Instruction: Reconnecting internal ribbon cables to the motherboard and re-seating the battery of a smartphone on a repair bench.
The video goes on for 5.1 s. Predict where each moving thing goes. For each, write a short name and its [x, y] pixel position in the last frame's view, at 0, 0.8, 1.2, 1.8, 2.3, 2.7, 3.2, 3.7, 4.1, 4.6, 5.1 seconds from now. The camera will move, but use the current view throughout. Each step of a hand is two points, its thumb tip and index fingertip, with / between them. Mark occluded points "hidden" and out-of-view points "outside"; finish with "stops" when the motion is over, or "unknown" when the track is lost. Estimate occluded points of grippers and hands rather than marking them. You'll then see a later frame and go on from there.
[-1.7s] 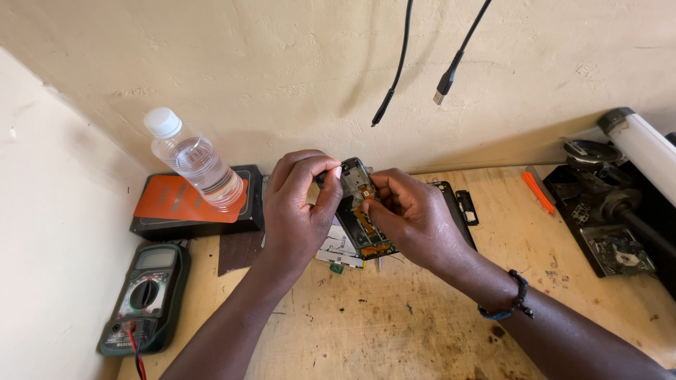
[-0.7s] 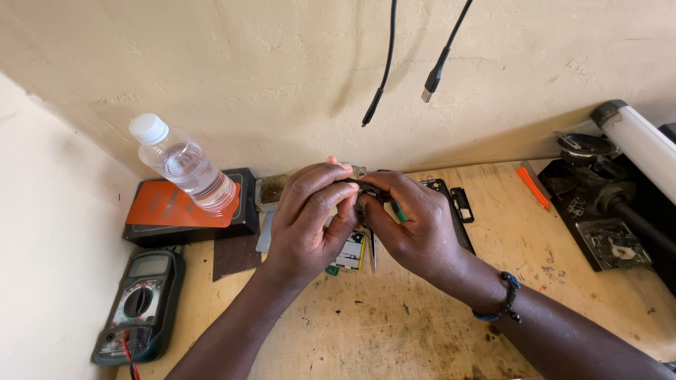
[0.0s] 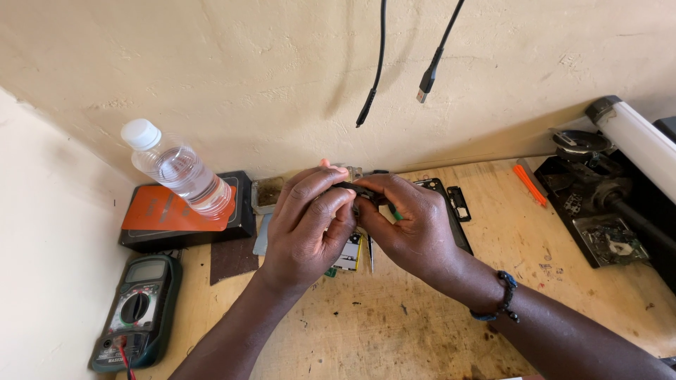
open smartphone chassis: [359, 194] [357, 198] [345, 197] [335, 175] [325, 185] [319, 192] [323, 182] [281, 160] [277, 162] [275, 161] [316, 184]
yellow-edged phone battery: [344, 252] [344, 252] [344, 252] [344, 252] [344, 252] [344, 252] [344, 252] [328, 250] [328, 236] [334, 215] [333, 187]
left hand: [348, 192]/[354, 191] [342, 195]/[339, 164] [326, 175]/[327, 163] [353, 189]/[343, 169] [338, 177]/[333, 166] [328, 172]/[329, 160] [336, 179]/[332, 165] [289, 155]/[290, 141] [282, 153]/[282, 137] [281, 152]/[280, 138] [312, 172]/[316, 160]
right hand: [356, 194]/[351, 179] [366, 188]/[357, 173] [368, 175]/[355, 162] [358, 190]/[352, 175] [345, 204]/[341, 182] [341, 214]/[333, 190] [349, 203]/[344, 182] [326, 277]/[337, 236] [338, 228]/[340, 236] [362, 201]/[351, 200] [357, 192]/[354, 191]

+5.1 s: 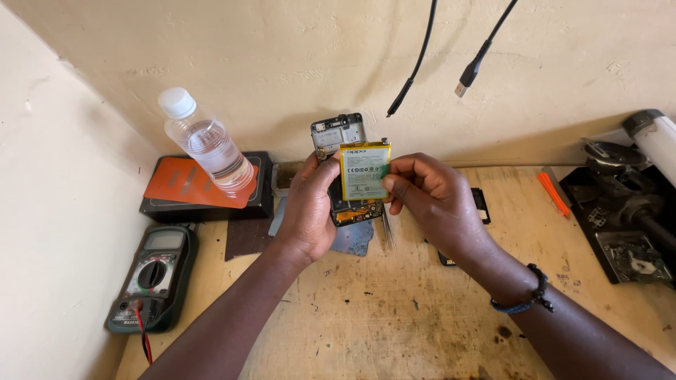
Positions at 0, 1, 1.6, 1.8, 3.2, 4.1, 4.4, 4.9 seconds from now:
open smartphone chassis: [344, 169] [358, 174] [367, 178] [369, 181] [338, 161] stops
yellow-edged phone battery: [365, 172] [360, 184] [368, 189] [371, 192] [343, 172] stops
left hand: [342, 156]/[347, 145] [373, 182]/[369, 152] [382, 192]/[381, 159] [385, 190]/[384, 160] [347, 154]/[348, 140] [373, 190]/[356, 142] [368, 191]/[349, 142] [366, 188]/[347, 139]
right hand: [387, 180]/[384, 179] [382, 187]/[389, 190] [379, 180]/[389, 176] [381, 181]/[391, 177] [377, 208]/[380, 191] [382, 195]/[387, 200] [383, 193]/[386, 195] [388, 191]/[383, 191]

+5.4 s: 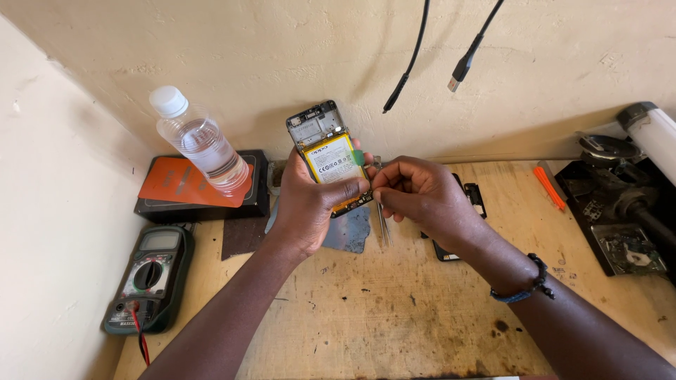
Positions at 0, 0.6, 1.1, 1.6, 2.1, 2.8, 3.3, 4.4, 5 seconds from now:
open smartphone chassis: [330, 158] [329, 159] [331, 158] [332, 158] [331, 158] [319, 153] [313, 150] [302, 153] [307, 156]
yellow-edged phone battery: [335, 167] [334, 166] [335, 165] [337, 165] [335, 166] [325, 161] [320, 157] [309, 158] [311, 161]
metal tweezers: [382, 220] [382, 220] [382, 220] [382, 220] [382, 220] [382, 220] [377, 198] [413, 140] [361, 163]
left hand: [367, 182]/[340, 140] [365, 183]/[340, 139] [366, 175]/[341, 140] [366, 183]/[340, 139] [367, 185]/[340, 138] [354, 181]/[325, 134] [354, 173]/[337, 122] [343, 172]/[330, 139] [348, 176]/[338, 142]
right hand: [378, 195]/[374, 189] [375, 194]/[375, 186] [376, 193]/[375, 183] [378, 190]/[378, 182] [378, 188]/[376, 181] [388, 183]/[382, 177] [381, 223]/[385, 199] [442, 171]/[431, 158] [389, 175]/[392, 166]

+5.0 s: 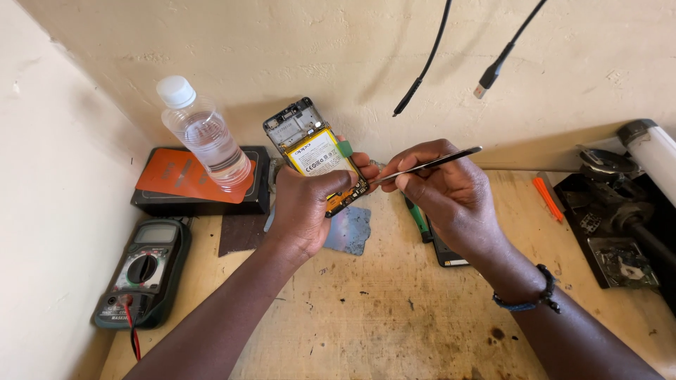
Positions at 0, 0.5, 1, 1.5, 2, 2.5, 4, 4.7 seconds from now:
metal tweezers: [425, 166] [419, 169] [416, 178] [413, 188] [415, 185] [417, 177] [417, 167] [416, 168]
left hand: [357, 178]/[347, 143] [355, 177]/[346, 144] [352, 178]/[346, 150] [352, 179]/[343, 143] [361, 175]/[344, 144] [363, 179]/[351, 156] [364, 180]/[354, 154] [362, 179]/[351, 150]
right hand: [400, 179]/[404, 170] [396, 182]/[397, 174] [393, 190]/[389, 180] [392, 189]/[387, 188] [392, 187]/[388, 185] [396, 186]/[396, 179] [396, 179]/[397, 172] [395, 179]/[396, 172]

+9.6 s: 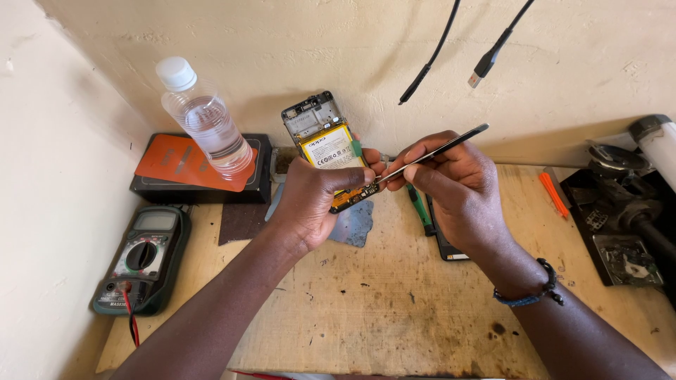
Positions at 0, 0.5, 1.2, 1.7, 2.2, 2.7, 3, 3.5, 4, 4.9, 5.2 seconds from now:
metal tweezers: [432, 154] [430, 157] [426, 166] [427, 171] [429, 168] [430, 166] [432, 164] stops
right hand: [408, 169]/[406, 162] [403, 172]/[406, 165] [391, 178]/[395, 171] [392, 178]/[395, 175] [396, 178]/[400, 172] stops

